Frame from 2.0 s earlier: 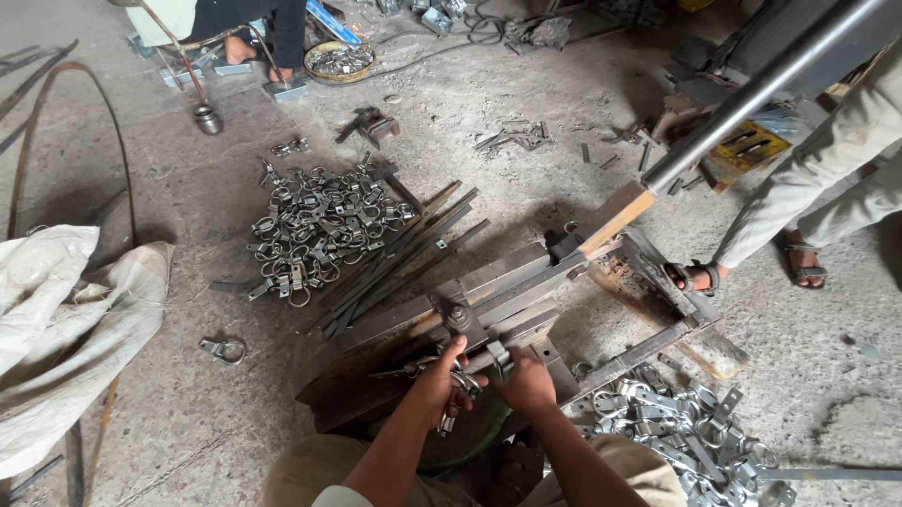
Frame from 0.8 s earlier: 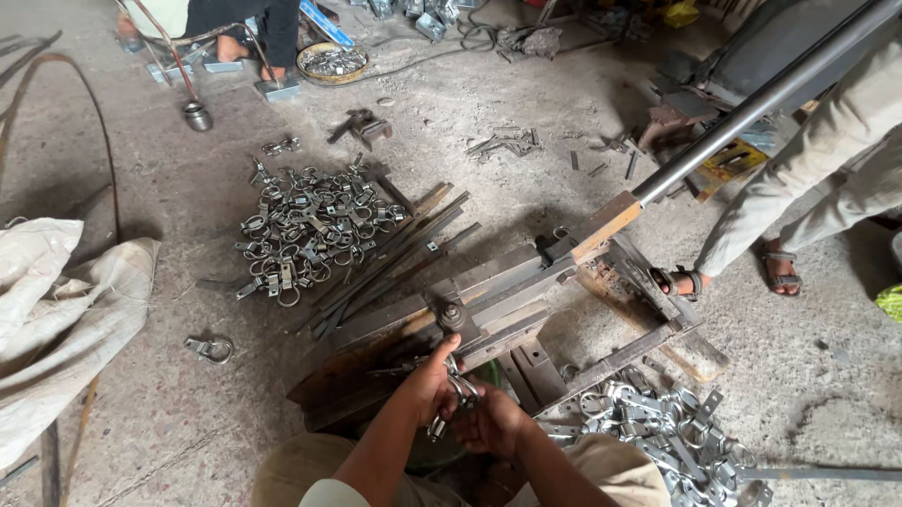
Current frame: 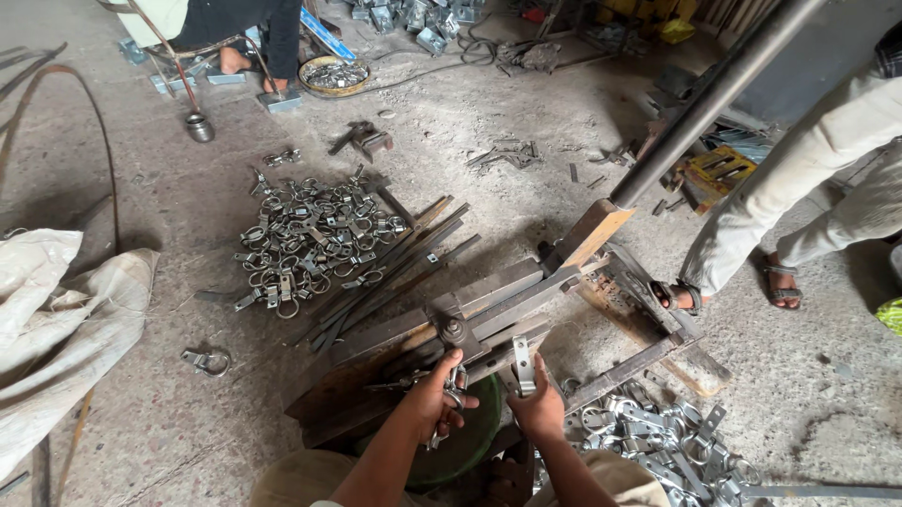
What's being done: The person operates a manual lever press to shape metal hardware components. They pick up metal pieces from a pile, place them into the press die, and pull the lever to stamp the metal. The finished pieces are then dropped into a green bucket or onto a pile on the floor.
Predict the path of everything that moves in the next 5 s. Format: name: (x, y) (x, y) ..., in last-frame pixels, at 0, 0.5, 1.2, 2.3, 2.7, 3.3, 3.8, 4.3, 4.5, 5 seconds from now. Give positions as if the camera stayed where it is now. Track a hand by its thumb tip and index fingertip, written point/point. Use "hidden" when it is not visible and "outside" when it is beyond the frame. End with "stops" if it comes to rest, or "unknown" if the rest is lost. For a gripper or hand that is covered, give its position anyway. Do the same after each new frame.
bunch of metal ring clamps: (450, 399) (453, 399) (449, 396) (450, 398) (450, 397) (447, 407) (442, 414) (430, 427) stops
metal ring clamp: (523, 366) (492, 379) (498, 377) (487, 371) (487, 369) (568, 401) (393, 85) hidden hidden hidden
metal ring clamp: hidden hidden hidden hidden hidden hidden hidden (505, 400) (524, 386) (496, 379)
left hand: (455, 352)/(458, 387) (457, 351)/(462, 386) (452, 348)/(458, 382) (451, 352)/(460, 383) (453, 352)/(462, 382) (454, 352)/(471, 390) (455, 354)/(476, 396) (454, 353)/(474, 395) stops
right hand: (507, 395)/(542, 352) (487, 403)/(498, 366) (490, 401)/(508, 372) (477, 386)/(493, 359) (476, 386)/(493, 358) (567, 380)/(562, 387) (489, 375)/(471, 407) (514, 376)/(507, 379) (516, 382)/(526, 366) (492, 406)/(502, 363)

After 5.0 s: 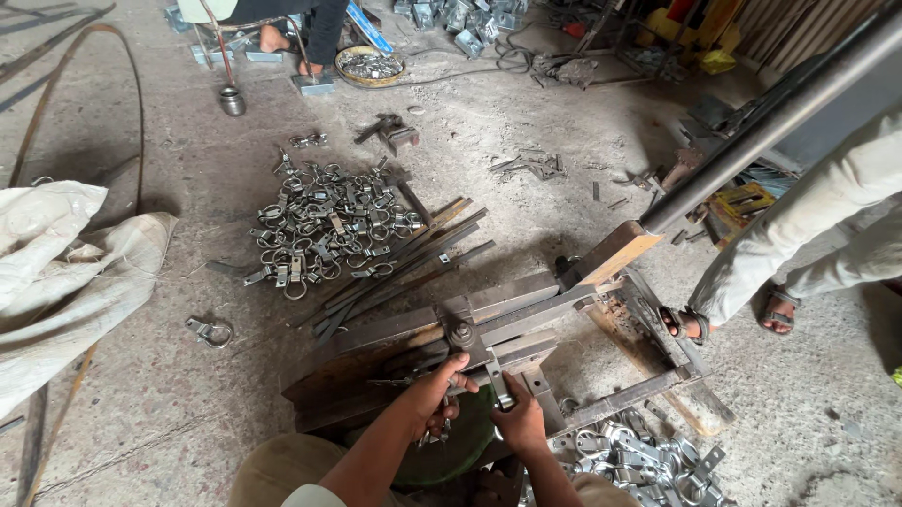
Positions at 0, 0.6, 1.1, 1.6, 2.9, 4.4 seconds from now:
bunch of metal ring clamps: (437, 420) (440, 415) (443, 411) (446, 403) (452, 406) hidden
metal ring clamp: (499, 384) (493, 387) (501, 386) (523, 363) (489, 370) hidden
left hand: (464, 353)/(473, 392) (464, 353)/(474, 392) (462, 352)/(472, 388) (459, 349)/(470, 385) (457, 349)/(471, 386) (497, 412)/(478, 422)
right hand: (492, 410)/(507, 370) (486, 415)/(498, 371) (494, 407)/(513, 382) (513, 388)/(533, 368) (481, 388)/(499, 361) (499, 402)/(509, 386)

